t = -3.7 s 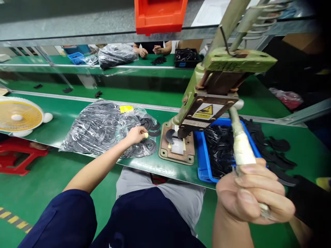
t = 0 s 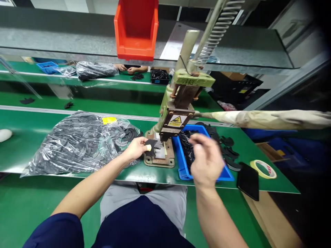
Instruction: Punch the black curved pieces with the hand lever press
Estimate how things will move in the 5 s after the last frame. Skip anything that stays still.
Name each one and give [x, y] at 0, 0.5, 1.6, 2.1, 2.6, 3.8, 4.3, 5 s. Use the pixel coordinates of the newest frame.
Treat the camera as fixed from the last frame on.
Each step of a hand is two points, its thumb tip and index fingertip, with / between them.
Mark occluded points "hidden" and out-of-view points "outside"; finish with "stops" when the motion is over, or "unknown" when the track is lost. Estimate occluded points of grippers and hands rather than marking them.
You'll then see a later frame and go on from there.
black curved piece: [152, 144] [158, 164] [148, 152] [113, 119] [97, 104] [106, 106] stops
thin black plastic strip: hidden hidden hidden hidden hidden [169, 177] [164, 180] [157, 148]
left hand: [154, 148]/[150, 145] [156, 163]/[160, 166] [144, 150]/[147, 152] unknown
right hand: [195, 143]/[198, 135] [157, 167]/[153, 170] [159, 158]/[155, 155] [188, 159]/[190, 158] [190, 156]/[190, 158] [168, 179]/[166, 176] [162, 182]/[162, 180] [174, 166]/[173, 162]

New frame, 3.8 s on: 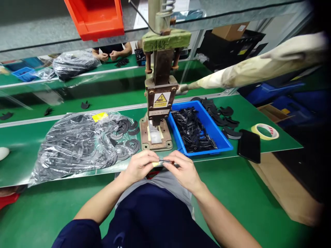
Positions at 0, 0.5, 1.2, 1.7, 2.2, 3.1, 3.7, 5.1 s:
tape-wrapped press lever: [253, 69] [253, 69] [253, 69] [253, 69] [198, 115] [193, 120] [195, 120] hidden
black curved piece: hidden hidden hidden hidden [133, 129] [134, 129] [146, 131] [146, 131]
thin black plastic strip: [164, 161] [160, 164] [150, 135] [154, 129] [155, 130] hidden hidden hidden
left hand: [157, 163]/[161, 163] [153, 167]/[157, 166] [146, 137]/[148, 137] [147, 132]/[153, 131] [147, 133]/[153, 132] [134, 128]/[134, 127] [151, 128]/[144, 127] [151, 131]/[146, 130]
right hand: [164, 163]/[161, 160] [159, 167]/[159, 165] [169, 149]/[167, 146] [213, 124]/[230, 104] [205, 141]/[210, 150] [195, 151]/[197, 157] [194, 152]/[198, 157] unknown

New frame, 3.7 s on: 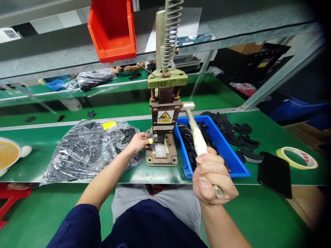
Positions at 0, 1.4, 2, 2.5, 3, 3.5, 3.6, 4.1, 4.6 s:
black curved piece: hidden hidden [139, 156] [141, 160] [138, 145] [138, 145] [138, 145] [153, 148] [155, 146]
left hand: [156, 141]/[149, 139] [157, 144]/[151, 142] [133, 161]/[136, 158] [135, 161]/[136, 162] [130, 152]/[132, 150] [129, 151]/[130, 149] [129, 150]/[130, 148] [157, 143]/[152, 141] [159, 143]/[153, 140]

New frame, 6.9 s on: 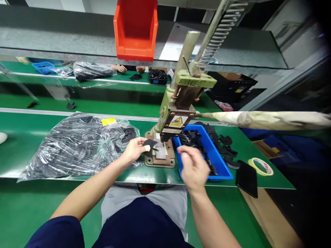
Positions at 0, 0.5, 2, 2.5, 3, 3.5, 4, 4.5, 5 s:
black curved piece: [151, 144] [161, 164] [110, 112] [99, 109] stops
black curved piece: [151, 147] [162, 167] [111, 113] [100, 110] hidden hidden hidden hidden hidden
thin black plastic strip: hidden hidden hidden hidden [186, 157] [169, 169] [171, 174] [167, 176] [162, 170]
left hand: [152, 149]/[150, 142] [160, 166]/[164, 164] [107, 117]/[107, 115] [101, 112]/[98, 111] [116, 112]/[116, 109] [164, 169]/[164, 170] [162, 177]/[166, 177] [158, 177]/[162, 177] [154, 174]/[158, 174]
right hand: [182, 150]/[181, 144] [162, 170]/[156, 173] [187, 161]/[188, 160] unknown

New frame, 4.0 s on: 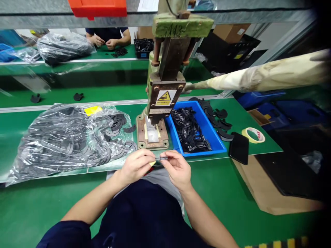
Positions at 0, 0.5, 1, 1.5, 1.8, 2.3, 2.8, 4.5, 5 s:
tape-wrapped press lever: [264, 76] [264, 76] [264, 76] [264, 76] [264, 76] [264, 76] [270, 82] [194, 122] [199, 121]
black curved piece: [130, 129] [130, 129] [130, 129] [130, 129] [130, 129] hidden hidden [143, 124] [144, 129]
thin black plastic strip: [161, 158] [157, 161] [152, 155] [149, 159] [147, 142] [149, 127] [151, 127] hidden hidden
left hand: [152, 163]/[156, 163] [148, 163]/[152, 163] [144, 161]/[148, 160] [142, 158]/[148, 158] [143, 141]/[147, 142] [144, 129]/[147, 130] [143, 132]/[150, 130] [150, 127]/[144, 127] [148, 128]/[144, 130]
right hand: [161, 161]/[164, 155] [159, 164]/[160, 158] [151, 157]/[152, 155] [149, 157]/[149, 158] [157, 150]/[155, 155] [187, 144]/[185, 142] unknown

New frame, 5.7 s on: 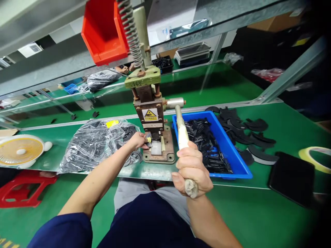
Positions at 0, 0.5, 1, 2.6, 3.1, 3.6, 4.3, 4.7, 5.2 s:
tape-wrapped press lever: [183, 135] [187, 137] [190, 139] [183, 137] [183, 138] [183, 138] [231, 97] stops
black curved piece: [148, 141] [149, 141] [149, 141] [152, 136] [152, 138] [148, 140] [142, 142] [142, 152] [147, 171]
black curved piece: hidden hidden [140, 157] [151, 143] [152, 144] [147, 145] [141, 146] [140, 155] [143, 174]
left hand: [150, 141]/[147, 140] [136, 140]/[137, 139] [133, 155]/[138, 157] [153, 140]/[153, 134] [156, 140]/[156, 134] unknown

